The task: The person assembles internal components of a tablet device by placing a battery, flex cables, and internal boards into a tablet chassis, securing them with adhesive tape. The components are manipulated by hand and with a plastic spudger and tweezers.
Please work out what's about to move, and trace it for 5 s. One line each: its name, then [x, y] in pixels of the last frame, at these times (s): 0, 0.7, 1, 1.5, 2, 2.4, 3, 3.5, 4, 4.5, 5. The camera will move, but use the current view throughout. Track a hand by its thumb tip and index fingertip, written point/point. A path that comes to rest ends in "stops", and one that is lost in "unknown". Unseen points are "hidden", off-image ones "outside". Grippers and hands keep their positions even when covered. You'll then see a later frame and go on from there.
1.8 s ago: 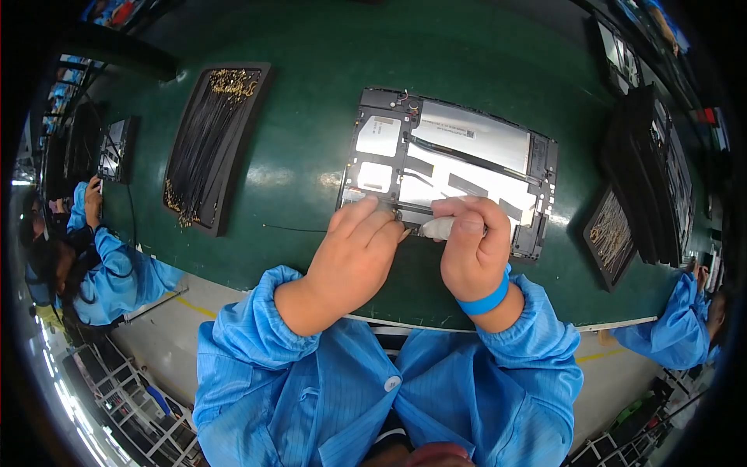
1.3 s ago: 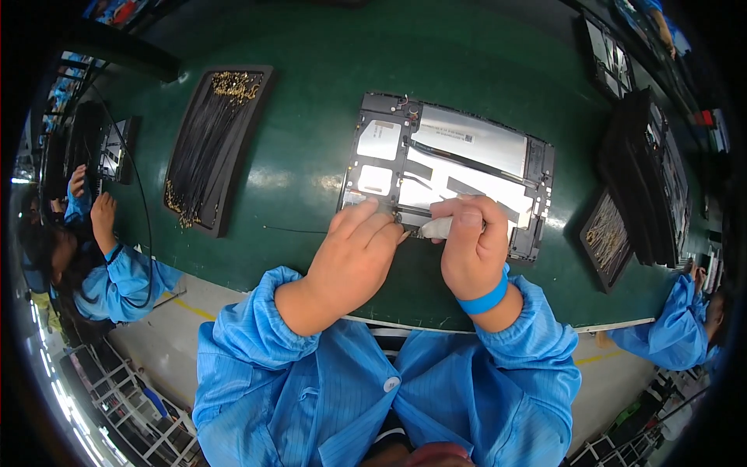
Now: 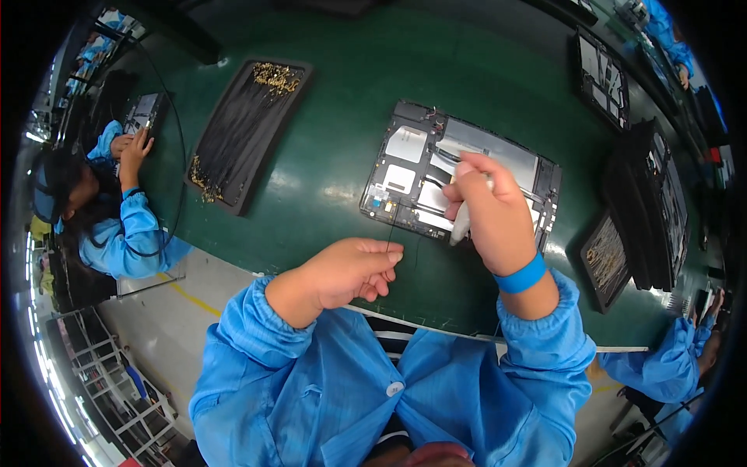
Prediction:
open tablet chassis: [462, 179] [462, 179] [462, 179] [462, 179] [462, 179] [462, 179] [462, 179] [462, 179] [462, 179] [475, 187] [425, 118]
white tape-wrapped pressing tool: [462, 219] [424, 190] [449, 217] [492, 268] [531, 319] [516, 297] [525, 257] [522, 256] [515, 256] [544, 264] hidden
thin black antenna cable: [389, 242] [400, 231] hidden hidden hidden hidden hidden hidden hidden hidden hidden
thin gray antenna cable: hidden hidden hidden [597, 276] [522, 273] [391, 263] [389, 242] [389, 244] [391, 241] hidden hidden
left hand: [396, 254]/[401, 253] [392, 243]/[397, 241] [366, 222]/[377, 230] [363, 213]/[380, 225] [422, 302]/[436, 275] [457, 289]/[471, 277] [465, 253]/[475, 244] [462, 253]/[473, 243] [465, 254]/[472, 245] [401, 168]/[395, 152] [289, 112]/[305, 117]
right hand: [466, 166]/[459, 157] [414, 190]/[416, 175] [459, 183]/[453, 176] [597, 283]/[592, 290] [522, 321]/[517, 313] [500, 295]/[489, 293] [552, 253]/[552, 234] [539, 253]/[541, 236] [528, 244]/[524, 241] [568, 232]/[564, 226] [519, 164]/[492, 176]

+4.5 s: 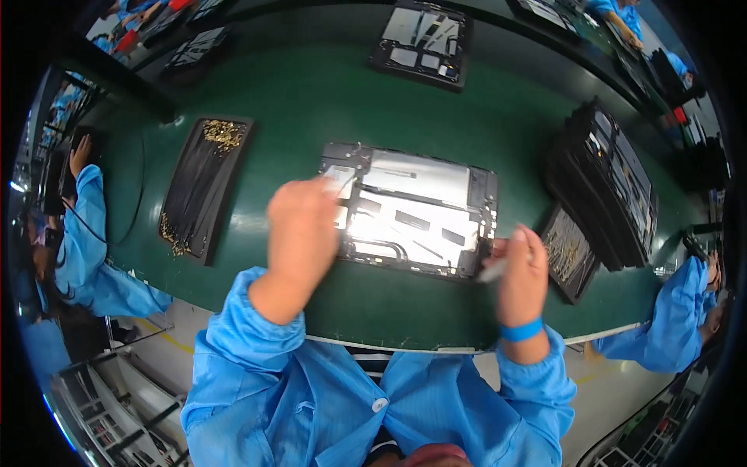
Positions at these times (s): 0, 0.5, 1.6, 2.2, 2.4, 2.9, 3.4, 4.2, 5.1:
open tablet chassis: [409, 210] [325, 151] [162, 94] stops
open tablet chassis: [423, 43] [423, 43] [388, 39] [399, 262] [392, 211] stops
white tape-wrapped pressing tool: [494, 271] hidden [407, 103] hidden hidden hidden [372, 274] [416, 301] [374, 260]
left hand: [332, 207]/[326, 192] [230, 169]/[247, 171] [278, 176]/[281, 175] [331, 213]/[345, 209] [281, 187]/[277, 183] [191, 186]/[189, 190] [283, 256]/[287, 242] [343, 281]/[346, 270] [345, 277]/[352, 262]
right hand: [511, 235]/[511, 228] [433, 185]/[413, 200] [416, 61]/[409, 77] [316, 365]/[322, 366] [317, 351]/[326, 353] [308, 339]/[321, 351] [340, 279]/[339, 265] [400, 261]/[389, 270] [381, 245]/[379, 241]

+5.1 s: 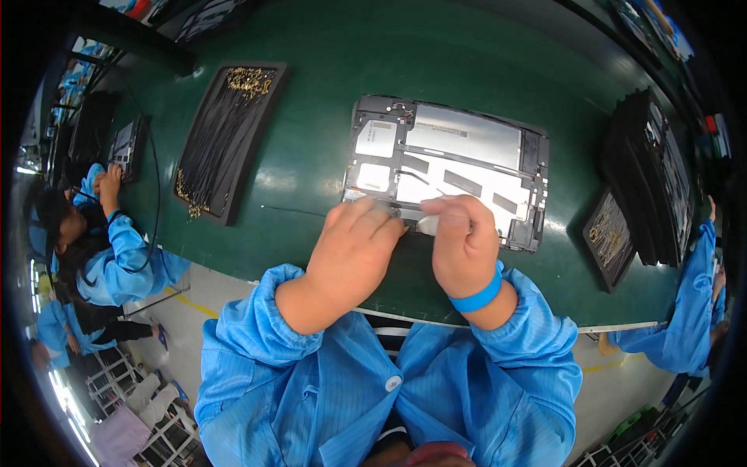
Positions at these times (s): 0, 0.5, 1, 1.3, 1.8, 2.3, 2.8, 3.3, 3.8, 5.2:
white tape-wrapped pressing tool: [430, 224] [438, 210] [436, 217] [430, 218] [428, 218] [426, 219] [428, 214] [429, 210] [426, 216] [427, 207]
right hand: [440, 208]/[434, 204] [457, 176]/[445, 177] [456, 189]/[442, 188] [449, 193]/[444, 185] [444, 191]/[431, 198] [438, 193]/[429, 194] [410, 196]/[415, 192] [447, 172]/[433, 174] [443, 179]/[430, 179] [451, 163]/[439, 161]

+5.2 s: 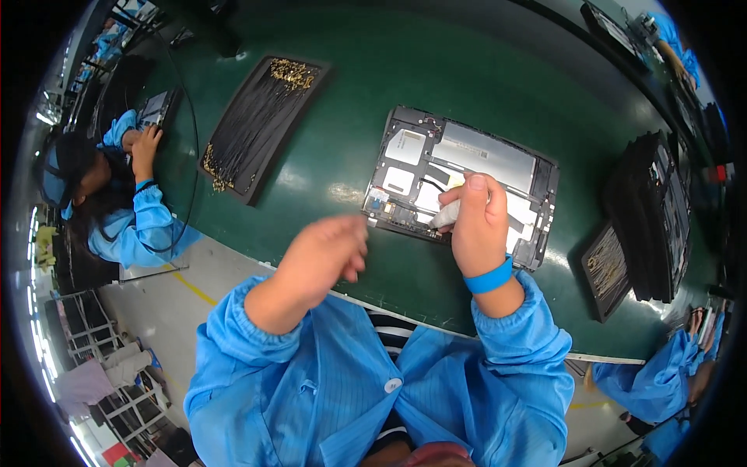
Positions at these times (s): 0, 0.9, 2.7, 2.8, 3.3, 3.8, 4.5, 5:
white tape-wrapped pressing tool: [447, 215] [441, 214] hidden hidden hidden hidden [507, 342] [507, 301]
thin black antenna cable: hidden [387, 236] hidden hidden hidden hidden hidden [427, 145]
thin gray antenna cable: hidden hidden hidden hidden [613, 290] [578, 303] [461, 294] [478, 270]
left hand: [362, 233]/[366, 226] [385, 258]/[388, 255] [390, 234]/[393, 247] [386, 233]/[389, 245] [377, 229]/[382, 238] [419, 274]/[414, 262] [444, 317]/[454, 294] [463, 274]/[471, 262]
right hand: [475, 178]/[463, 175] [445, 161]/[439, 165] [619, 230]/[616, 231] [615, 240]/[614, 242] [610, 296]/[605, 298] [574, 320]/[568, 319] [494, 342]/[491, 335] [518, 262]/[504, 256]

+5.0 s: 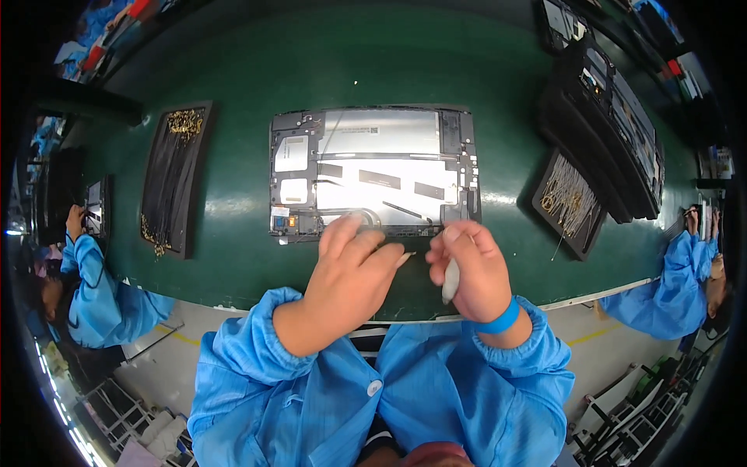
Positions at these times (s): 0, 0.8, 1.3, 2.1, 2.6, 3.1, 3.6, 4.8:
white tape-wrapped pressing tool: [451, 278] [449, 226] [446, 226] [442, 227] [440, 227] [442, 226] stops
left hand: [395, 263]/[396, 248] [401, 240]/[403, 226] stops
right hand: [448, 233]/[435, 230] [475, 214]/[476, 191] [471, 215]/[474, 194] [457, 217]/[468, 197] [451, 219]/[466, 198] [459, 217]/[473, 194] [466, 217]/[481, 194] [466, 215]/[477, 193]

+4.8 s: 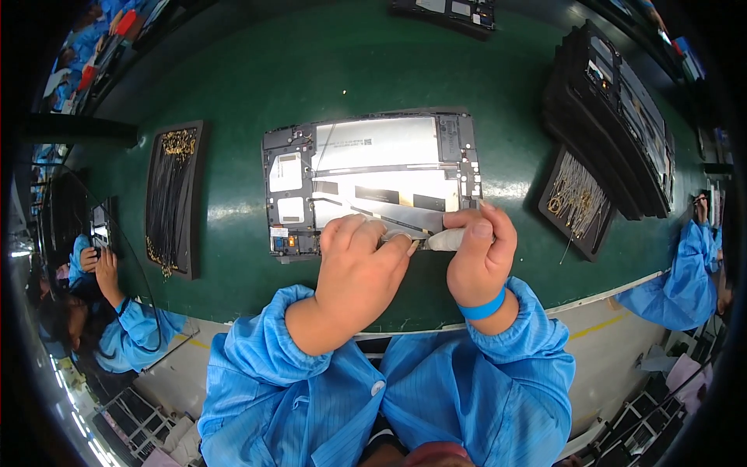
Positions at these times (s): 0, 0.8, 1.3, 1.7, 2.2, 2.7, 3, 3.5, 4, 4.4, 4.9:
white tape-wrapped pressing tool: [447, 241] [445, 242] [445, 242] [445, 243] [444, 243] [445, 240] [445, 246] [444, 242] [447, 241] [437, 302] [432, 299]
thin gray antenna cable: hidden hidden hidden hidden hidden hidden hidden hidden [206, 213] [411, 258] [365, 292]

